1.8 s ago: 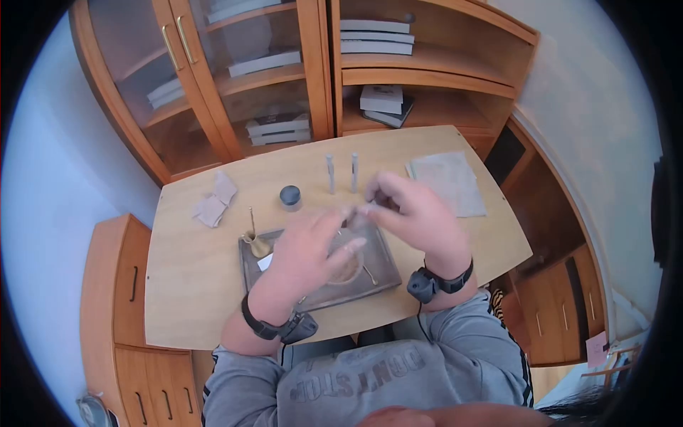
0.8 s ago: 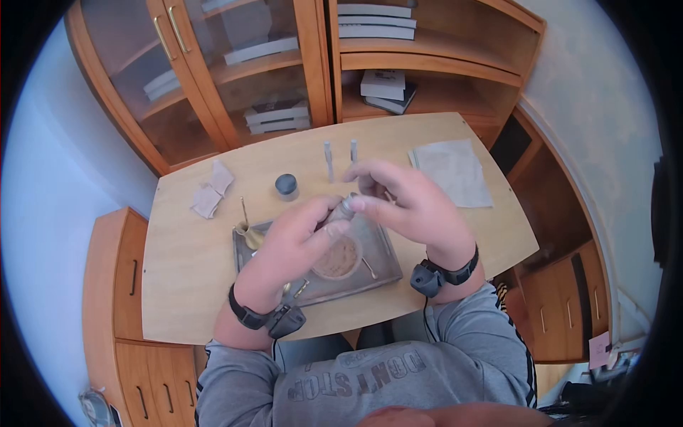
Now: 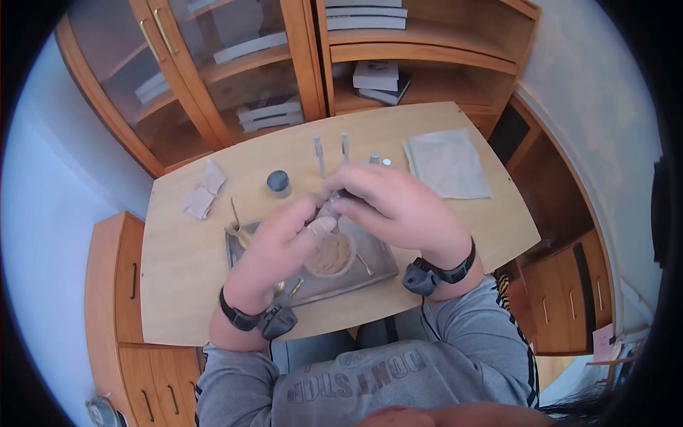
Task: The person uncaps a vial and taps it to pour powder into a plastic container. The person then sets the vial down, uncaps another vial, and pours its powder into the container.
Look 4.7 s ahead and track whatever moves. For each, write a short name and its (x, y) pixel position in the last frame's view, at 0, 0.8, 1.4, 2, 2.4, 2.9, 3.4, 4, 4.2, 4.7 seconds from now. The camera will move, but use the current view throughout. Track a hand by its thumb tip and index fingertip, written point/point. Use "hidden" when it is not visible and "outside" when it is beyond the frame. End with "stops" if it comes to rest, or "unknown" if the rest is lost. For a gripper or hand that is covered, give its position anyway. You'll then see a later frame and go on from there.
small glass vial with white label: (328, 212) (319, 231) (308, 229) (307, 220) stops
silver screw cap: (334, 197) (429, 192) (375, 213) (338, 228) (341, 228) (344, 228) (344, 224) (343, 219) stops
left hand: (329, 224)/(329, 213) (313, 243)/(319, 236) (314, 240)/(305, 220) (314, 234)/(306, 217) (311, 238)/(308, 216) (312, 234)/(302, 218) stops
right hand: (332, 217)/(324, 195) (401, 204)/(390, 187) (386, 189)/(376, 173) (336, 234)/(308, 210) (340, 235)/(312, 216) (345, 233)/(316, 213) (347, 234)/(314, 216) (339, 226)/(307, 192) (349, 236)/(317, 218) (338, 229)/(303, 194)

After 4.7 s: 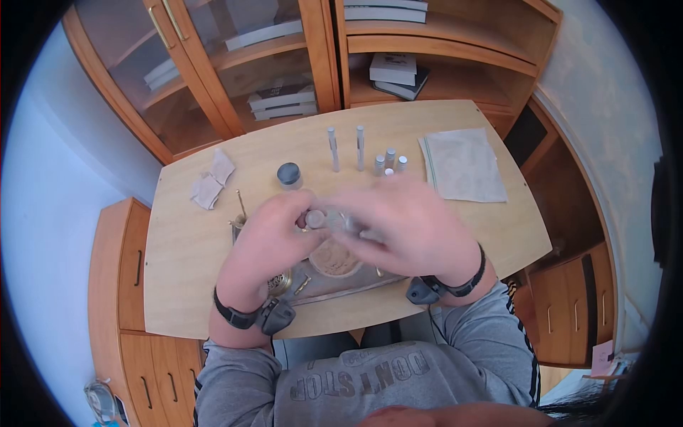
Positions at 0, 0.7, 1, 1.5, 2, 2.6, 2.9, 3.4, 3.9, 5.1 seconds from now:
silver screw cap: (355, 225) (378, 217) (366, 224) (350, 234) (354, 233) (358, 232) hidden hidden hidden (367, 218)
right hand: (351, 235)/(315, 197) (353, 233)/(339, 172) (357, 240)/(311, 217) (346, 246)/(317, 203) (343, 239)/(311, 210) (354, 241)/(324, 215) (373, 252)/(345, 230) (369, 244)/(334, 220) (364, 249)/(331, 221) (360, 231)/(318, 181)

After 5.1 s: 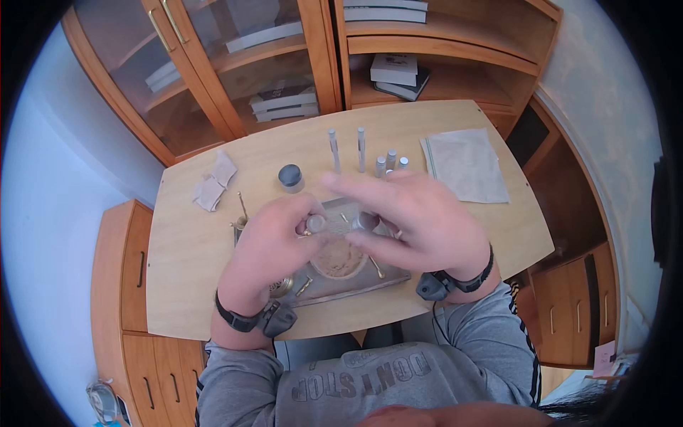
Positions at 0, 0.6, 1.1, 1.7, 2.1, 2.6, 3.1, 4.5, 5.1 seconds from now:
right hand: (359, 234)/(316, 185) (374, 251)/(340, 226) (365, 249)/(332, 221) (358, 238)/(327, 206) (362, 233)/(325, 199) (361, 233)/(321, 198) (359, 244)/(307, 214) (357, 245)/(302, 199) (359, 248)/(310, 214)

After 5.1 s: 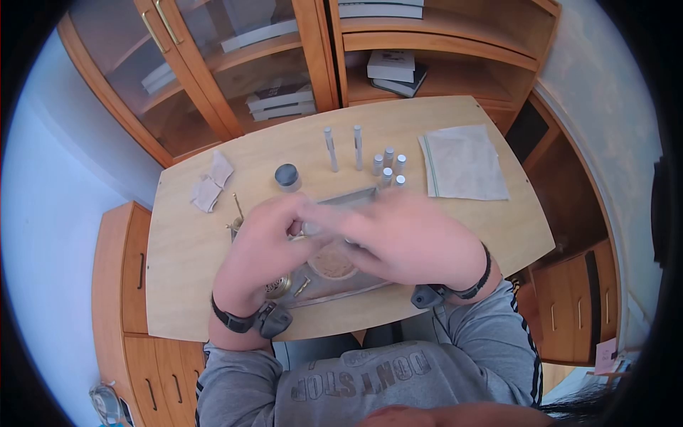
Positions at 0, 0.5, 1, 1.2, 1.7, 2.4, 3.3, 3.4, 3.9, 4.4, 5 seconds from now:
small glass vial with white label: (309, 227) (302, 229) (317, 227) (307, 219) (303, 211) (317, 217) (321, 223) (320, 220) (327, 232) (328, 229) (319, 222)
left hand: (324, 237)/(314, 223) (319, 239)/(309, 222) (331, 239)/(325, 217) (317, 234)/(310, 212) (321, 219)/(307, 204) (328, 225)/(322, 211) (336, 226)/(311, 227) (336, 223)/(311, 224) (329, 238)/(317, 232) (338, 238)/(323, 231) (330, 234)/(326, 213)
right hand: (355, 250)/(303, 216) (351, 244)/(302, 206) (370, 238)/(315, 193) (384, 221)/(340, 158) (382, 209)/(342, 153) (386, 212)/(343, 151) (383, 217)/(342, 161) (385, 218)/(343, 160) (384, 218)/(344, 163) (387, 217)/(348, 162) (367, 233)/(314, 202)

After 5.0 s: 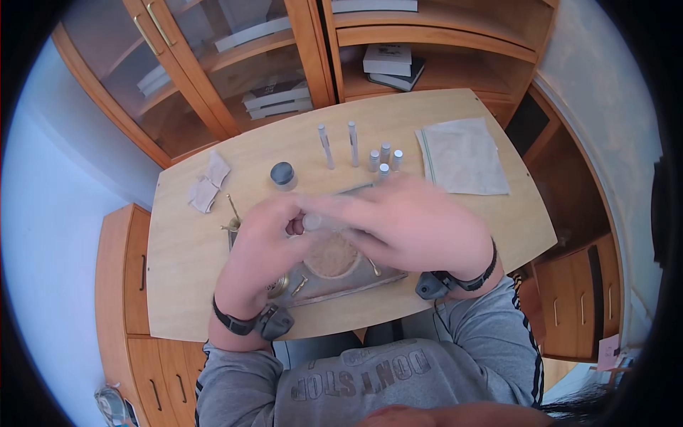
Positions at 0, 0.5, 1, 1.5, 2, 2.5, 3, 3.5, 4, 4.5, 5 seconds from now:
small glass vial with white label: (312, 222) (307, 223) (308, 206) (288, 225) (312, 235) (315, 222) (326, 236) (327, 243) (334, 249) (333, 245) (328, 243)
silver screw cap: hidden hidden hidden hidden hidden (378, 187) (349, 227) (347, 239) stops
left hand: (323, 234)/(319, 213) (320, 232)/(314, 215) (299, 223)/(297, 196) (267, 244)/(274, 200) (315, 239)/(310, 228) (312, 239)/(302, 225) (320, 254)/(308, 238) (322, 253)/(315, 242) (331, 257)/(323, 247) (331, 257)/(321, 245) (327, 253)/(319, 243)
right hand: (360, 233)/(304, 202) (349, 238)/(289, 192) (387, 208)/(341, 175) (387, 206)/(344, 177) (386, 217)/(341, 177) (359, 204)/(355, 177) (346, 235)/(343, 222) (343, 240)/(339, 229) (345, 237)/(342, 229) (341, 241)/(335, 220) (342, 237)/(334, 217)

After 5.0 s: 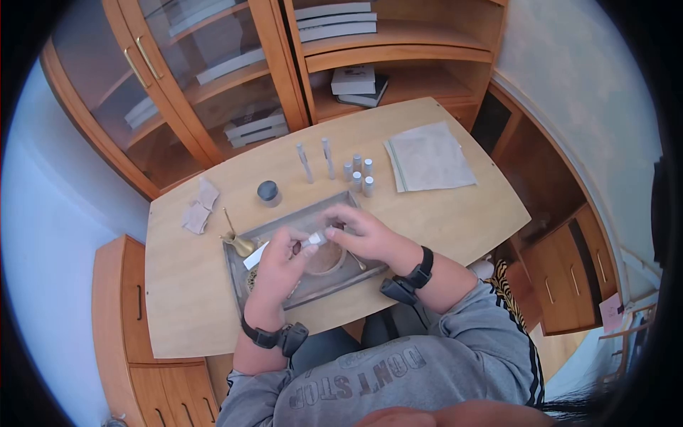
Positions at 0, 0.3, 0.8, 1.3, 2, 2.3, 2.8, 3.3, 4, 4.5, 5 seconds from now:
small glass vial with white label: (315, 239) (315, 237) (358, 168) (384, 174) hidden hidden hidden hidden hidden hidden (366, 169)
silver screw cap: (328, 233) (328, 231) (371, 165) (384, 169) hidden hidden hidden hidden hidden hidden (366, 166)
small glass vial of powder: (368, 188) (368, 188) (368, 188) (368, 188) (367, 188) (351, 177) (292, 196) (310, 209) (319, 225) (320, 225) (312, 232)
silver screw cap: (369, 180) (369, 180) (369, 180) (369, 180) (370, 179) (361, 167) (313, 177) (316, 191) hidden hidden hidden
left hand: (315, 248)/(306, 240) (314, 249)/(307, 239) (305, 240)/(299, 228) (304, 240)/(299, 230) (305, 240)/(302, 232) (306, 239)/(300, 230) (313, 218)/(296, 180) (325, 232)/(315, 224) (330, 238)/(322, 230) (329, 235)/(324, 225) (316, 244)/(309, 235)
right hand: (325, 232)/(317, 217) (328, 230)/(319, 218) (368, 170)/(368, 163) (379, 172)/(382, 172) (365, 184)/(371, 175) (356, 171)/(364, 163) (314, 194)/(305, 172) (298, 210)/(307, 192) (317, 215)/(309, 204) (318, 215)/(314, 205) (336, 216)/(311, 222)

